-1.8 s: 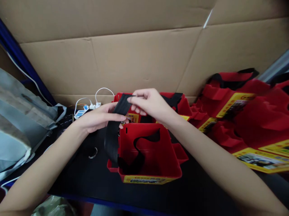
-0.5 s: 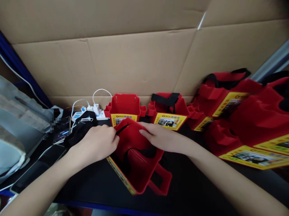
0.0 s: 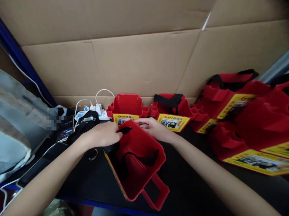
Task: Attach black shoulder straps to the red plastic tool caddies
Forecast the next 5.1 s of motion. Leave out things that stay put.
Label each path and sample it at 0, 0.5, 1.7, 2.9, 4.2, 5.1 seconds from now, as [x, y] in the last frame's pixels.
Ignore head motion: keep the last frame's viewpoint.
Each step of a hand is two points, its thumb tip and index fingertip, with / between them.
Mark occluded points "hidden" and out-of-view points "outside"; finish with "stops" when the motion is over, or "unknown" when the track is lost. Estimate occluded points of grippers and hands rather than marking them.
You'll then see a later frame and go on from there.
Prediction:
red plastic tool caddy: [135, 161] [135, 161] [135, 161] [134, 154] [127, 168] [127, 168]
black shoulder strap with metal rings: [118, 141] [119, 141] [134, 151] [166, 123] hidden [177, 148]
left hand: [120, 132]/[119, 135] [122, 134]/[117, 140] [127, 125]/[126, 126] [126, 133]/[123, 129] unknown
right hand: [136, 128]/[128, 123] [134, 129]/[128, 124] [141, 128]/[136, 123] [200, 129]/[196, 130] unknown

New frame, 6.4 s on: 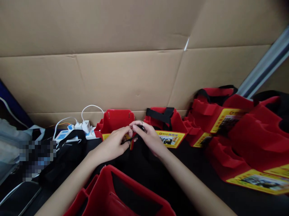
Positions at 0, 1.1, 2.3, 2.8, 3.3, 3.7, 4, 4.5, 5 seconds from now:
black shoulder strap with metal rings: [138, 141] [133, 136] [126, 136] [125, 134] [131, 123] [136, 119] [127, 131] [127, 133] [134, 126]
left hand: [128, 140]/[132, 137] [124, 132]/[131, 123] [130, 130]/[133, 129] [133, 129]/[133, 125] [127, 123]/[124, 117] [127, 125]/[125, 118] [133, 135]/[130, 124] [132, 136]/[132, 128] [134, 137]/[129, 122]
right hand: [134, 125]/[130, 126] [135, 129]/[129, 125] [134, 136]/[128, 128] [135, 133]/[133, 136] [142, 126]/[143, 116] [159, 113]/[166, 107] [134, 131]/[133, 130] [132, 132]/[132, 124] [139, 133]/[138, 127]

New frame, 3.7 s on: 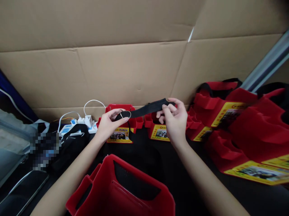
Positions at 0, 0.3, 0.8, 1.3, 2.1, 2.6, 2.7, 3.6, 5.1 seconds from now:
black shoulder strap with metal rings: [138, 112] [128, 124] [129, 126] [135, 119] [134, 128] [133, 121] [133, 121] [136, 121] [136, 132]
left hand: [128, 119]/[126, 112] [134, 128]/[132, 118] [134, 129]/[133, 122] [135, 129]/[131, 116] [136, 135]/[137, 121] [127, 124]/[125, 113] [126, 124]/[123, 113] [133, 127]/[130, 120] [133, 135]/[132, 130]
right hand: [161, 106]/[167, 101] [136, 124]/[134, 123] [133, 125]/[133, 117] [140, 125]/[139, 120] [145, 129]/[136, 114] [150, 118]/[146, 111] [151, 120]/[146, 115] [135, 123]/[133, 115] [139, 133]/[138, 135]

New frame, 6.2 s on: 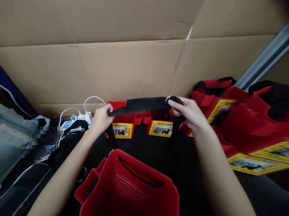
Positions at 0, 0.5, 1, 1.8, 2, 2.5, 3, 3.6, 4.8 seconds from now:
red plastic tool caddy: [129, 189] [129, 189] [129, 189] [144, 192] [147, 197] [147, 197] [147, 197] [148, 195] [147, 183]
black shoulder strap with metal rings: [144, 104] [146, 104] [150, 108] [148, 68] hidden [139, 174] [138, 165] [143, 178] [145, 172]
left hand: [112, 114]/[111, 114] [120, 114]/[122, 117] [129, 138]/[133, 123] [125, 126]/[118, 103] [135, 149]/[143, 114] [108, 147]/[109, 136] [129, 131]/[125, 125] [130, 187]/[136, 186] [101, 195]/[119, 176]
right hand: [167, 101]/[168, 103] [167, 102]/[167, 103] [162, 102]/[157, 94] [160, 61]/[155, 50] [160, 168]/[155, 172] [159, 150]/[150, 150] [151, 168]/[141, 156] [157, 199]/[153, 204] [151, 214]/[144, 190]

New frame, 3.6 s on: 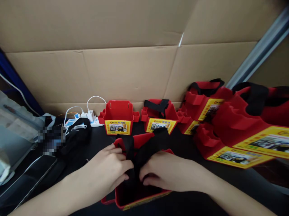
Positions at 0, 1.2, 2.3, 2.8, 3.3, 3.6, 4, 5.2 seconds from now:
red plastic tool caddy: [141, 174] [140, 166] [166, 101] stops
black shoulder strap with metal rings: [136, 159] [138, 156] [170, 87] [167, 88] stops
red plastic tool caddy: [119, 118] [119, 118] [119, 118] [118, 118] [131, 145] [131, 157] stops
black shoulder strap with metal rings: [76, 138] [76, 138] [76, 138] [76, 138] [76, 138] [79, 136] [108, 109] [131, 93]
left hand: [127, 170]/[132, 170] [102, 175]/[118, 159] [94, 161]/[105, 148] [110, 126]/[111, 117] [92, 147]/[98, 139] [81, 149]/[86, 144] [109, 113]/[114, 112] [100, 98]/[104, 103]
right hand: [149, 180]/[145, 185] [143, 192]/[138, 173] [172, 104]/[165, 100] [166, 113]/[165, 99] [153, 157]/[150, 155] [152, 176]/[148, 173] [132, 127]/[133, 103] [175, 95]/[176, 94]

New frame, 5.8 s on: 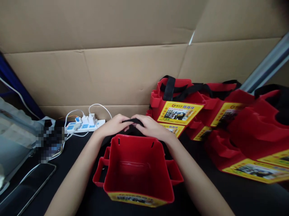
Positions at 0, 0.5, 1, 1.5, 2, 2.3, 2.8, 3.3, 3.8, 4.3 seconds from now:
red plastic tool caddy: [138, 170] [138, 170] [138, 170] [138, 170] [125, 164] [125, 163] [125, 163] [125, 163] [125, 163] [118, 162]
black shoulder strap with metal rings: [132, 125] [135, 129] [135, 126] [133, 129] [155, 131] [154, 132] [154, 131] [152, 129] [152, 129] [151, 140]
left hand: [133, 122]/[128, 130] [125, 128]/[123, 133] [132, 126]/[130, 133] [132, 128]/[128, 132] [123, 138]/[118, 141] [123, 138]/[120, 142] [123, 137]/[121, 141] [124, 138]/[120, 142] [123, 138]/[119, 142] [119, 137]/[113, 140]
right hand: [137, 123]/[130, 122] [150, 130]/[145, 118] [139, 128]/[137, 131] [138, 129]/[134, 128] [150, 133]/[147, 135] [147, 133]/[142, 135] [148, 131]/[144, 135] [146, 129]/[141, 132] [148, 130]/[143, 133] [143, 136]/[138, 135]

